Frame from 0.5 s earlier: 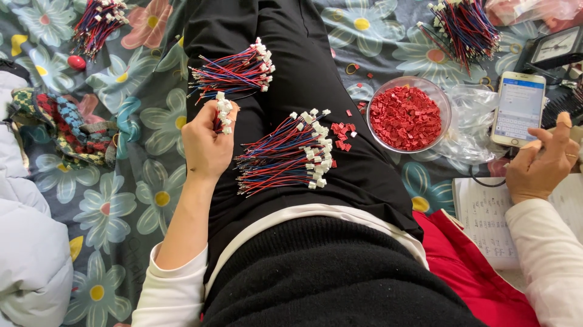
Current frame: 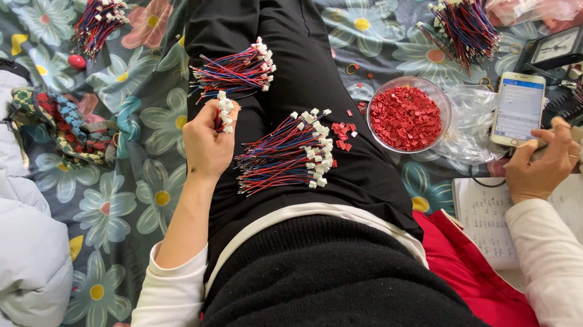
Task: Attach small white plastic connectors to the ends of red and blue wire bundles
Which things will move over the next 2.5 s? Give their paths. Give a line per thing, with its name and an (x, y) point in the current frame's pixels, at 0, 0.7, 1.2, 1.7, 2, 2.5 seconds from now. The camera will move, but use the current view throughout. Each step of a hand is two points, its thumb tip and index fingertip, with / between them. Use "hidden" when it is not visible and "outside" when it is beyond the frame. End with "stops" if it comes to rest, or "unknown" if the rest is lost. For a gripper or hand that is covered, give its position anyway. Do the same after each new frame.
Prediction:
wire bundle with white connectors: (224, 114) (314, 118) (366, 144) (341, 145) (345, 155) (295, 136)
left hand: (233, 110)/(234, 114) (316, 124)/(315, 124) (355, 150)/(345, 139) (347, 153)/(350, 143) (349, 155)/(352, 141) (321, 139)/(319, 132)
right hand: (534, 146)/(549, 126) (423, 116)/(414, 112) (414, 123)/(404, 115) (362, 156)/(350, 167) (358, 154)/(352, 156) (352, 125)/(342, 131)

